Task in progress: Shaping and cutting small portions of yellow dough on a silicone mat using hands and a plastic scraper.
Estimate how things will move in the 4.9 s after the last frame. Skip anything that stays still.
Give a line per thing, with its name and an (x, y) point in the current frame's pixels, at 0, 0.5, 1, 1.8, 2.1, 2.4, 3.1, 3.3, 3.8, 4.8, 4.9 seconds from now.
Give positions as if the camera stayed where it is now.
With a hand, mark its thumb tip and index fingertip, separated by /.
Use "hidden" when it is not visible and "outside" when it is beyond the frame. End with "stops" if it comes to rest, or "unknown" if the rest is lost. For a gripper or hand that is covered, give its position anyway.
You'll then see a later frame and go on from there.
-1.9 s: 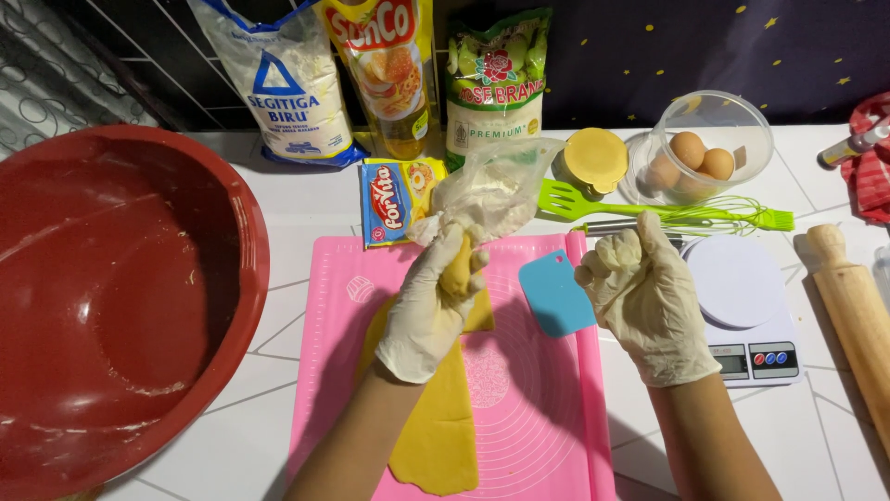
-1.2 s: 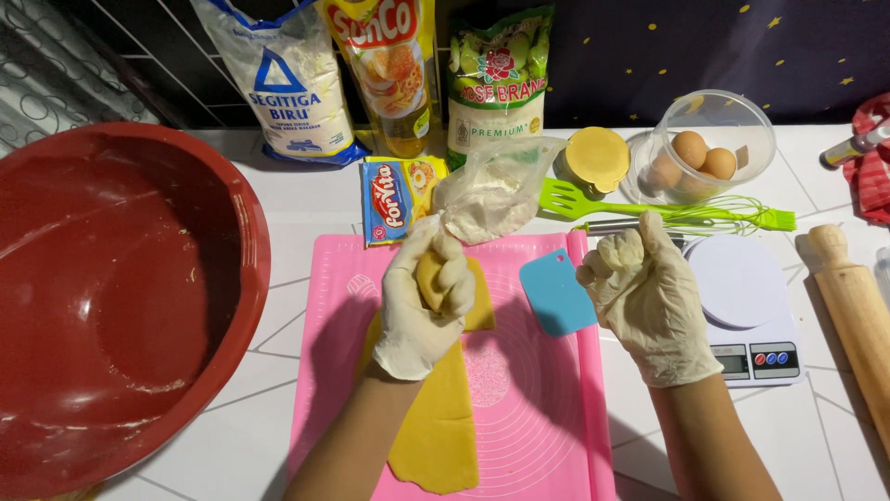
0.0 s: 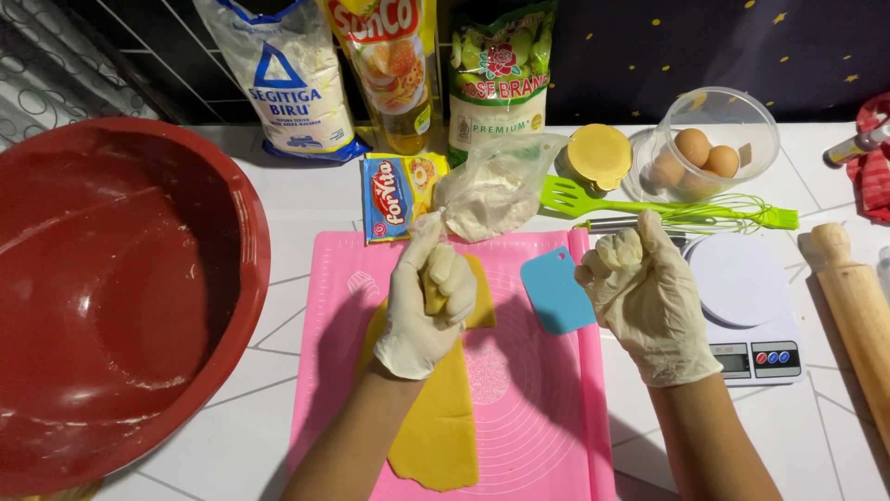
small ball of yellow dough: (435, 288) (437, 289) (433, 301) (451, 274) (424, 300) (446, 285) (441, 294) (457, 310) (526, 286) (531, 279) (529, 277)
left hand: (427, 227)/(436, 272) (429, 232)/(434, 267) (419, 222)/(423, 283) (437, 226)/(457, 238) (404, 223)/(415, 287) (428, 222)/(456, 252) (440, 246)/(443, 246) (443, 268)/(458, 229) (504, 281)/(515, 245) (544, 302)/(535, 269) (549, 295)/(537, 266)
right hand: (650, 217)/(637, 263) (648, 217)/(635, 263) (646, 218)/(634, 265) (648, 218)/(631, 263) (646, 219)/(633, 264) (648, 219)/(631, 264) (635, 236)/(592, 274) (533, 294)/(510, 288) (507, 297)/(513, 259) (538, 274)/(540, 263) (538, 276)/(543, 263)

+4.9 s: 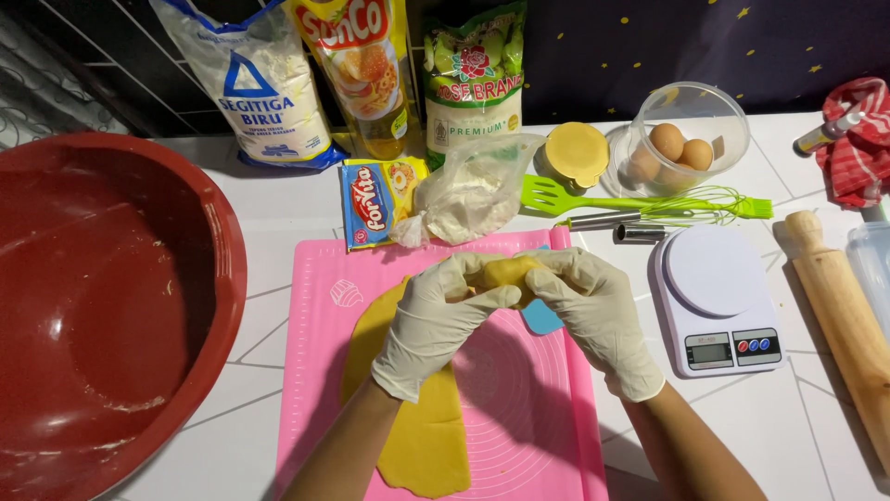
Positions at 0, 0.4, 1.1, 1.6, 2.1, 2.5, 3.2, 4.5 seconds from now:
small ball of yellow dough: (509, 277) (509, 284) (519, 271) (520, 277) (519, 277) (519, 284) (521, 270) (518, 300)
left hand: (529, 294)/(517, 265) (514, 282)/(505, 273) (525, 291)/(508, 259) (516, 291)/(502, 261) (527, 299)/(507, 262) (521, 294)/(505, 266) (510, 291)/(503, 266) (520, 289)/(510, 274)
right hand: (518, 275)/(523, 263) (518, 277)/(518, 265) (518, 275)/(518, 249) (517, 282)/(523, 236) (516, 281)/(523, 251) (526, 276)/(525, 256) (528, 268)/(536, 235) (525, 276)/(519, 260)

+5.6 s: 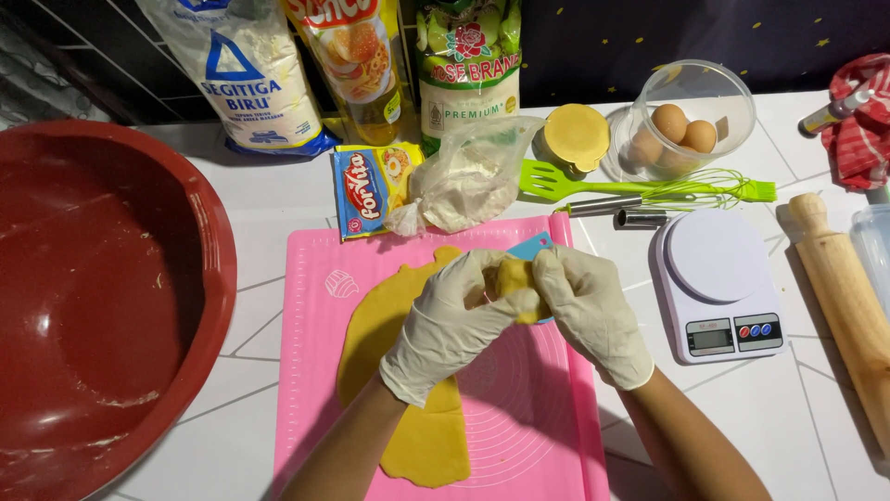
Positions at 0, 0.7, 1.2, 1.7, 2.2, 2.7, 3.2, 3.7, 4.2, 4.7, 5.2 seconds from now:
small ball of yellow dough: (517, 285) (504, 267) (447, 267) (449, 271) (462, 290) (459, 352) (491, 320) (486, 303) (496, 297) (484, 312) (443, 322)
left hand: (535, 297)/(518, 275) (500, 252)/(492, 232) (433, 223)/(451, 220) (427, 218)/(469, 218) (422, 258)/(493, 250) (418, 281)/(505, 283) (495, 334)/(492, 310) (511, 327)/(495, 308) (508, 302)/(501, 291) (496, 294)/(493, 288) (423, 264)/(458, 303)
right hand: (538, 255)/(539, 294) (516, 266)/(516, 246) (547, 233)/(527, 249) (453, 347)/(458, 245) (449, 403)/(448, 322) (485, 395)/(468, 347) (492, 314)/(497, 300) (494, 301)/(497, 297) (503, 295)/(505, 288) (486, 312)/(489, 273) (528, 285)/(513, 287)

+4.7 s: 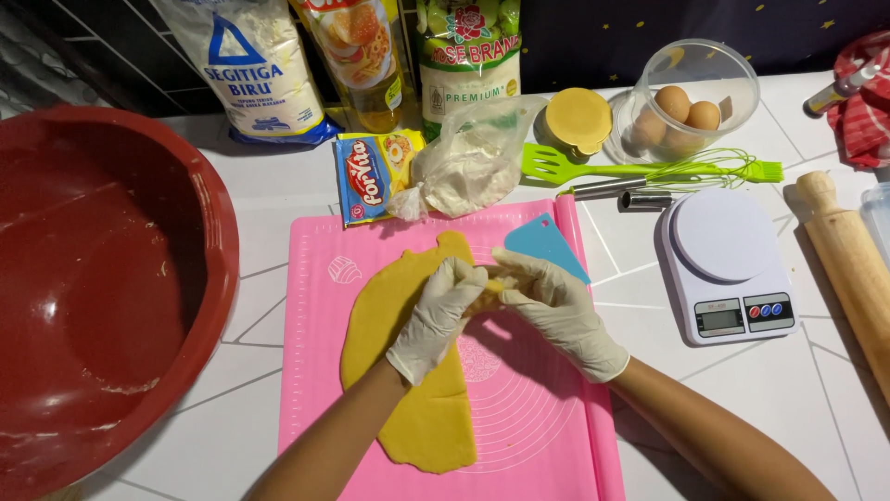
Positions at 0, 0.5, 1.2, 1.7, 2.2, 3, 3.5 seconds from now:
small ball of yellow dough: (488, 292) (448, 305) (431, 297) (433, 295) (443, 295) (434, 296) (439, 287)
left hand: (500, 273)/(497, 268) (427, 248)/(462, 285) (427, 238)/(440, 275) (436, 247)/(445, 280) (443, 243)/(470, 265) (431, 239)/(442, 285) (439, 245)/(461, 263)
right hand: (490, 291)/(493, 253) (533, 267)/(518, 270) (529, 262)/(514, 271) (529, 263)/(515, 275) (527, 264)/(512, 276) (528, 267)/(512, 276) (533, 272)/(523, 298)

